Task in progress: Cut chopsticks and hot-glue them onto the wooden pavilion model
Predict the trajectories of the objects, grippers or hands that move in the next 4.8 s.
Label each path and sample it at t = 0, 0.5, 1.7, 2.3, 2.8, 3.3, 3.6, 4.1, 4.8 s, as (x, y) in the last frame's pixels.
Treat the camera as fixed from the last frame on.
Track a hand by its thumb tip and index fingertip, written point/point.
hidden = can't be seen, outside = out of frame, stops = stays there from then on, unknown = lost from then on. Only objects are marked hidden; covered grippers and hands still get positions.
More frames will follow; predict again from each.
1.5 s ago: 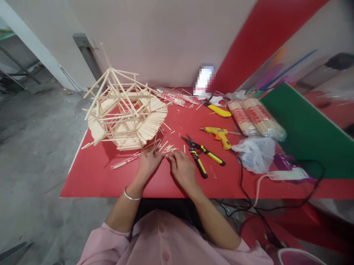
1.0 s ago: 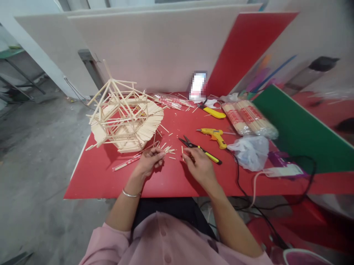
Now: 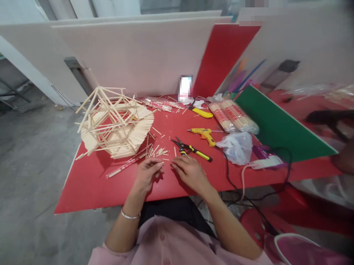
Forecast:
scissors with red and yellow handles: hidden hidden hidden (146, 112) (183, 152) (178, 180) (178, 182) (177, 182) (175, 182)
small chopstick piece: (159, 163) (159, 143) (124, 166) (151, 160) (151, 158) (153, 174) (153, 174) (153, 173) (152, 170)
left hand: (163, 163)/(160, 162) (162, 143)/(158, 144) (127, 166)/(127, 166) (151, 158)/(150, 161) (153, 158)/(150, 158) (159, 172)/(154, 172) (159, 173)/(155, 173) (158, 172)/(155, 173) (157, 170)/(157, 172)
right hand: (174, 165)/(171, 163) (185, 154)/(179, 150) unknown

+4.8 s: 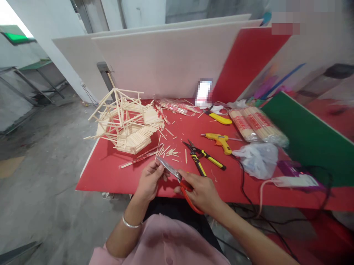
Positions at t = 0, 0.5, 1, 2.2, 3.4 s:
scissors with red and yellow handles: (181, 181) (183, 169) (182, 169) (160, 159) (178, 171)
small chopstick piece: (161, 165) (124, 152) (147, 153) (153, 163) (157, 161)
left hand: (165, 165)/(165, 168) (128, 153)/(128, 154) (148, 154)/(148, 156) (152, 162)/(153, 164) (159, 168)/(158, 168)
right hand: (176, 184)/(176, 170) (186, 174)/(184, 166) (186, 175)/(182, 167) (156, 165)/(154, 164) (179, 181)/(177, 171)

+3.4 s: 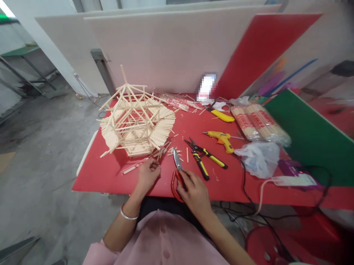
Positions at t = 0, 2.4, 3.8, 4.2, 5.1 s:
scissors with red and yellow handles: (180, 171) (189, 162) stops
bunch of wooden chopsticks: (181, 102) (192, 100) (172, 192) (173, 189) (201, 209)
clear plastic chopstick wrappers: hidden (192, 101) (178, 204) (164, 208) (170, 224)
left hand: (161, 167)/(159, 167) (146, 151)/(145, 161) (181, 177)/(183, 187) (184, 182)/(182, 190) (197, 214)/(184, 222)
right hand: (181, 181)/(179, 171) (200, 101)/(202, 99) (177, 202)/(175, 209) (197, 188)/(186, 176) (186, 182)/(178, 193)

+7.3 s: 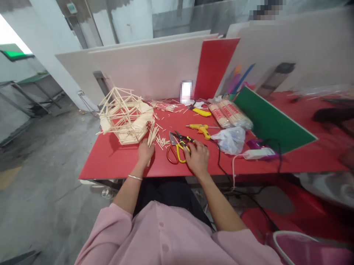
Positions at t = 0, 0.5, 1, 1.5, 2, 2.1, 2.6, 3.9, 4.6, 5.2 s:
scissors with red and yellow handles: (176, 148) (176, 148) (176, 148) (176, 148) (175, 144) (174, 144) (175, 145) (189, 152) (163, 142) (163, 142)
single long wooden chopstick: hidden hidden (151, 145) (158, 144) (159, 147) (156, 147) (158, 146) hidden (156, 141) (132, 155)
chopstick pair in red-printed wrapper: (143, 148) (149, 153) (135, 154) stops
left hand: (153, 143)/(151, 142) (145, 143)/(149, 145) (147, 146)/(151, 148) (157, 147)/(157, 153) (162, 138)/(161, 143) stops
right hand: (185, 148)/(188, 144) (156, 145)/(154, 143) (156, 142)/(154, 140) (163, 146)/(160, 147) (177, 153)/(177, 150) (177, 151)/(178, 148) (177, 155)/(179, 143) (184, 157)/(188, 149) (156, 141)/(156, 143) (144, 161)/(133, 151)

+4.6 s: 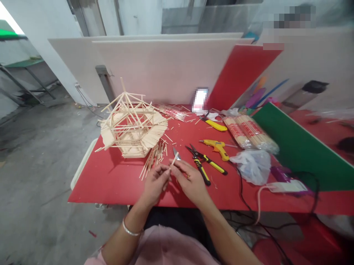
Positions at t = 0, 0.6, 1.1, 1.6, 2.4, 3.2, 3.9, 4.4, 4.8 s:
single long wooden chopstick: (171, 166) (142, 187) (142, 191) (142, 178) (139, 175) (146, 173) (150, 178) (163, 170) (166, 172)
left hand: (171, 168)/(168, 171) (144, 171)/(145, 176) (134, 162)/(133, 158) (136, 154)/(141, 157) (137, 153)/(141, 155) (141, 152)/(145, 153) (140, 158)/(143, 160) (163, 167)/(164, 170) unknown
right hand: (173, 168)/(170, 167) (156, 195)/(145, 185) (148, 195)/(135, 190) (149, 188)/(137, 180) (142, 184)/(132, 176) (152, 183)/(140, 173) (157, 197)/(150, 182) (166, 178)/(163, 166) (168, 174)/(163, 168)

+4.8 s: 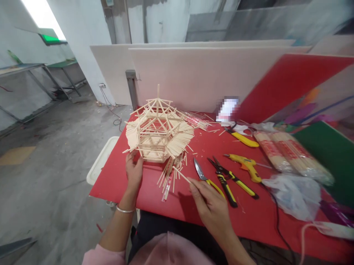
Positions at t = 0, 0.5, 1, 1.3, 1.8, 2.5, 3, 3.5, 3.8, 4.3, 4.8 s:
scissors with red and yellow handles: (205, 179) (205, 179) (205, 179) (205, 179) (205, 179) (205, 179) (205, 179) (205, 179) (205, 179) (205, 179) (209, 185)
single long wooden chopstick: (192, 185) (193, 155) (192, 154) (189, 153) (189, 153) (189, 153) (189, 153) (199, 160) (222, 183) (213, 193) (207, 169)
right hand: (195, 187)/(189, 179) (192, 153)/(192, 152) (190, 153)/(190, 152) (188, 152)/(190, 154) (188, 151)/(190, 153) (188, 151)/(191, 153) (188, 152)/(190, 154) (196, 159)/(198, 160) (211, 179)/(214, 182) (212, 190)/(212, 189) (212, 189)/(214, 183)

